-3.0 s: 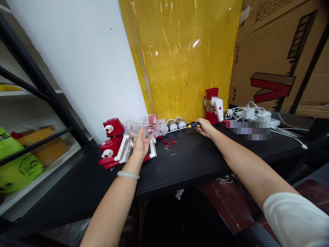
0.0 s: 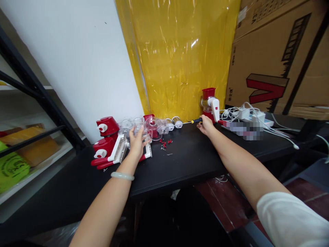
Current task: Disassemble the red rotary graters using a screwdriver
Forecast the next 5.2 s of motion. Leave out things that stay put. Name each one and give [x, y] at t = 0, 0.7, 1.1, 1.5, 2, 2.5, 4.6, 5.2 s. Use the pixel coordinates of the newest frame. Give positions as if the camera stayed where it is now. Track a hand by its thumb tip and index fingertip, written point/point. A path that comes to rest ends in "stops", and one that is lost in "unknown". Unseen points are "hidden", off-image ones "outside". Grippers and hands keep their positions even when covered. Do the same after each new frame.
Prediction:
yellow and black screwdriver: [192, 121] [191, 121] [191, 121] [191, 124] [193, 123] [195, 122] [201, 119] [194, 123]
clear plastic grater housing: [152, 128] [151, 127] [151, 127] [149, 128] [146, 127] [143, 120] [183, 122] [183, 121]
left hand: [143, 127]/[136, 126] [140, 126]/[136, 128] [140, 126]/[136, 126] [142, 126]/[134, 125] [138, 126]/[133, 126] [131, 128]/[134, 128] [181, 138]/[171, 123] [181, 137]/[172, 121]
right hand: [199, 116]/[202, 118] [200, 112]/[201, 117] [200, 115]/[201, 117] [200, 117]/[202, 120] [202, 120]/[203, 121] [205, 119]/[206, 121] [207, 116]/[209, 120] [202, 118]/[204, 120]

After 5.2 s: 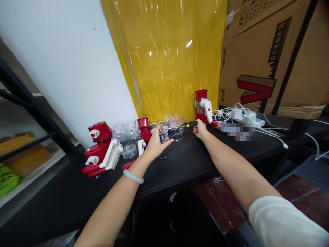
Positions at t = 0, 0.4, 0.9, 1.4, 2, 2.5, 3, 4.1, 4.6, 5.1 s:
yellow and black screwdriver: [188, 126] [188, 126] [188, 127] [187, 131] [187, 129] [188, 127] [187, 122] [182, 145] stops
round clear plastic collar: [164, 135] [161, 138] [157, 142] [158, 158] [154, 166] [154, 166] [153, 164] [147, 157] [128, 151] [128, 151]
left hand: [173, 141]/[163, 125] [168, 142]/[162, 131] [165, 149]/[160, 140] [165, 171]/[161, 155] [167, 155]/[161, 147] [163, 149]/[162, 149] [158, 166]/[157, 158] [139, 157]/[141, 158] [120, 148]/[120, 148] [123, 150]/[123, 149]
right hand: [196, 120]/[197, 122] [197, 118]/[197, 121] [197, 117]/[197, 120] [195, 117]/[196, 120] [195, 118]/[196, 120] [197, 117]/[198, 119] [197, 111]/[198, 115] [185, 151]/[185, 146] [160, 150]/[163, 148] [150, 154]/[151, 147]

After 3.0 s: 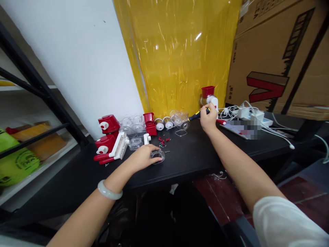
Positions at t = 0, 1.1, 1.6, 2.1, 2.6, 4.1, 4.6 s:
yellow and black screwdriver: [191, 118] [185, 140] stops
clear plastic grater housing: [180, 121] [180, 121] [180, 121] [180, 121] [180, 121] [188, 118] [187, 114]
round clear plastic collar: [157, 156] [152, 149] [135, 142] stops
left hand: [162, 158]/[161, 150] [145, 148]/[146, 150] [127, 140]/[127, 139] [129, 142]/[129, 141] [130, 141]/[128, 141] [147, 137]/[145, 140] [146, 138]/[146, 143]
right hand: [203, 107]/[203, 111] [189, 146]/[188, 141] [165, 143]/[167, 142] [154, 147]/[156, 141] [153, 149]/[154, 140] [185, 116]/[192, 110] [183, 112]/[190, 107]

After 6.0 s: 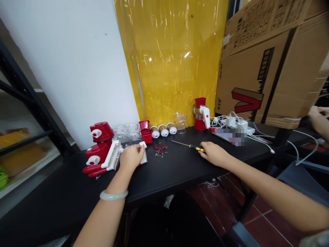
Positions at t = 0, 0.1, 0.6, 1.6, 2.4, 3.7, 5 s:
yellow and black screwdriver: [192, 146] [198, 145] [211, 138] [208, 131] stops
red grater base with clear housing: [199, 120] [199, 120] [199, 120] [199, 120] [201, 116] [181, 137] [181, 138]
red food pusher: [200, 102] [200, 102] [200, 102] [199, 102] [203, 96] [177, 113] [139, 116]
white crank with red grip: [207, 119] [207, 119] [207, 119] [206, 120] [210, 117] [194, 138] [183, 128]
left hand: [143, 146]/[142, 149] [143, 146]/[142, 149] [142, 146]/[141, 149] [143, 146]/[143, 153] [142, 145]/[142, 151] [143, 146]/[143, 151] [140, 119]/[143, 115]
right hand: [200, 151]/[201, 149] [207, 150]/[208, 148] [217, 144]/[220, 141] [195, 103]/[204, 96] [198, 97]/[204, 95] [173, 115]/[177, 108] [137, 114]/[126, 108]

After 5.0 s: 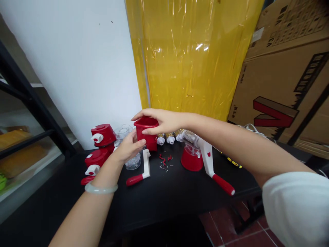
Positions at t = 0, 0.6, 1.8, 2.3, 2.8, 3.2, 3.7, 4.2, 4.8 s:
red grater base with clear housing: [192, 154] [192, 154] [192, 154] [192, 146] [196, 143] [194, 151] stops
red food pusher: [147, 130] [148, 130] [148, 134] [154, 131] stops
white crank with red grip: [208, 159] [208, 159] [208, 159] [209, 157] [200, 157] [187, 141] [183, 144] stops
steel grating drum: hidden hidden hidden [190, 138] [196, 138] [201, 137] [199, 137] stops
left hand: [148, 138]/[150, 127] [156, 135]/[143, 127] [147, 151]/[146, 151] [200, 169]/[193, 154] [208, 155]/[197, 151] [186, 149]/[184, 143] [191, 143]/[182, 137] [186, 141]/[180, 138] [185, 140]/[180, 137]
right hand: [145, 134]/[132, 123] [149, 132]/[147, 120] [149, 132]/[146, 123] [192, 127]/[184, 117] [193, 128]/[196, 117] [207, 129]/[208, 124] [204, 145]/[200, 140] stops

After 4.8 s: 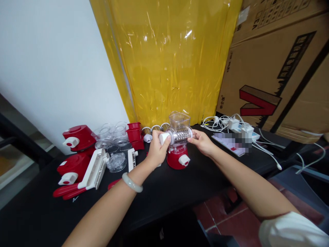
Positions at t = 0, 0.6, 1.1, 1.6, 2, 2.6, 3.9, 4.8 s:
white crank with red grip: [162, 143] [163, 142] [163, 142] [130, 144] [150, 159] [171, 175] [165, 177] [165, 177]
steel grating drum: [181, 135] [182, 135] [181, 134] [191, 132] [188, 132] [192, 132] [169, 93] [150, 121]
left hand: [168, 138]/[163, 135] [169, 137]/[164, 136] [168, 137]/[164, 136] [126, 115]/[120, 118] unknown
right hand: [187, 140]/[186, 136] [187, 140]/[187, 137] [186, 140]/[187, 136] [198, 135]/[196, 129] [194, 137]/[192, 132] [197, 136]/[196, 129] [167, 90]/[171, 87] [176, 109]/[178, 110]

